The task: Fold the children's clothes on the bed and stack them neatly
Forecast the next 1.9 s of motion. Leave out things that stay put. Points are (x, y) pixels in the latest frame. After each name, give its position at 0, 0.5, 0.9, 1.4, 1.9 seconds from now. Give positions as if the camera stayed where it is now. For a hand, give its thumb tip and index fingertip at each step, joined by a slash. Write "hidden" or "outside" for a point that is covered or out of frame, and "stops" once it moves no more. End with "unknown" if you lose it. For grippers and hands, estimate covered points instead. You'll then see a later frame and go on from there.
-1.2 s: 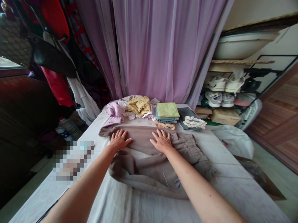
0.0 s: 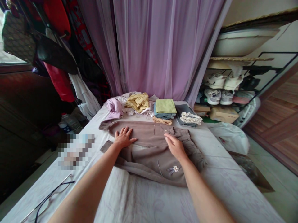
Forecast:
right hand: (166, 138)/(163, 135) (181, 142)/(178, 140) (178, 144)/(174, 143) stops

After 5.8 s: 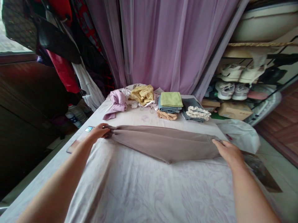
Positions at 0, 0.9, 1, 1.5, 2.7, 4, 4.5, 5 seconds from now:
left hand: (111, 129)/(109, 125) (140, 146)/(141, 138) (140, 146)/(141, 138) (139, 146)/(141, 139) (139, 145)/(141, 139) (136, 151)/(135, 146) (135, 148)/(135, 145) (137, 149)/(138, 149)
right hand: (212, 139)/(213, 144) (175, 140)/(172, 142) (172, 133)/(169, 133) (163, 129)/(164, 130) (158, 136)/(157, 138) (152, 156)/(152, 154) (156, 148)/(156, 152) (158, 136)/(157, 134)

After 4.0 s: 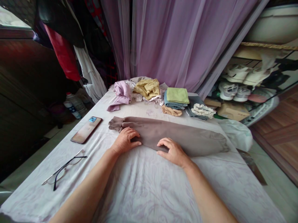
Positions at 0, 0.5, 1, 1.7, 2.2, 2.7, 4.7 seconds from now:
left hand: (142, 143)/(140, 138) (141, 140)/(141, 138) (142, 141)/(143, 142) (140, 142)/(143, 143) (140, 143)/(143, 142) (140, 143)/(144, 142) (122, 129)/(125, 128)
right hand: (158, 149)/(158, 147) (161, 141)/(160, 145) (164, 130)/(162, 129) (156, 120)/(155, 120) (157, 124)/(155, 125) (155, 125)/(152, 126) (147, 120)/(144, 121)

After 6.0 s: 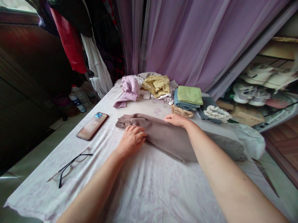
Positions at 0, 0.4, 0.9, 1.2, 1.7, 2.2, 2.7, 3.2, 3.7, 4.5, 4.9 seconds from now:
brown children's pants: (171, 138) (173, 137) (173, 137) (174, 138) (174, 136) (174, 134) (178, 135) (177, 134) (178, 135) (175, 136) (175, 136)
left hand: (143, 138)/(146, 136) (163, 150)/(164, 148) (174, 156)/(173, 155) (175, 155)/(174, 154) (176, 159)/(178, 151) (172, 153)/(171, 152) (169, 149)/(171, 151) (169, 151)/(172, 150) (171, 151)/(171, 151) stops

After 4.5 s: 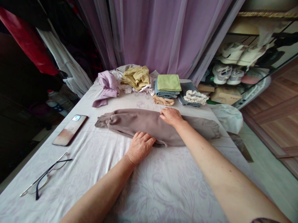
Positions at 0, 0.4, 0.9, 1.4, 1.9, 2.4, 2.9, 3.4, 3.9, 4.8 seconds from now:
left hand: (153, 142)/(153, 142) (153, 142)/(153, 142) (152, 143)/(154, 142) (153, 146)/(153, 146) (157, 146)/(157, 144) (156, 142)/(157, 142) (161, 150)/(163, 146) (166, 147)/(166, 147) (160, 147)/(165, 145) (161, 146)/(165, 146)
right hand: (161, 115)/(161, 115) (162, 114)/(163, 113) (165, 113)/(164, 112) (166, 111)/(165, 110) (164, 135)/(164, 139) (165, 143)/(165, 145) (166, 141)/(164, 145) (168, 140)/(164, 142) (170, 145)/(169, 145) (170, 144)/(168, 146)

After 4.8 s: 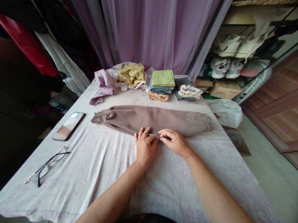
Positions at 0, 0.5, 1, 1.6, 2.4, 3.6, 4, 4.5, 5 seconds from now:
brown children's pants: (151, 120) (152, 121) (153, 122) (153, 123) (153, 123) (154, 124) (152, 125) (147, 104) (146, 117)
left hand: (154, 140)/(158, 139) (155, 144)/(157, 144) (120, 128)/(122, 126) (104, 123)/(108, 121) (110, 118)/(112, 118) (115, 110)/(117, 108) (111, 114)/(111, 114) (99, 108)/(102, 107) (99, 121)/(106, 118)
right hand: (162, 137)/(161, 139) (160, 141)/(158, 140) (156, 139)/(155, 141) (157, 140)/(153, 142) (155, 138)/(153, 141) (181, 114)/(176, 113) (184, 114)/(184, 114) (195, 111)/(189, 109) (192, 125)/(183, 120)

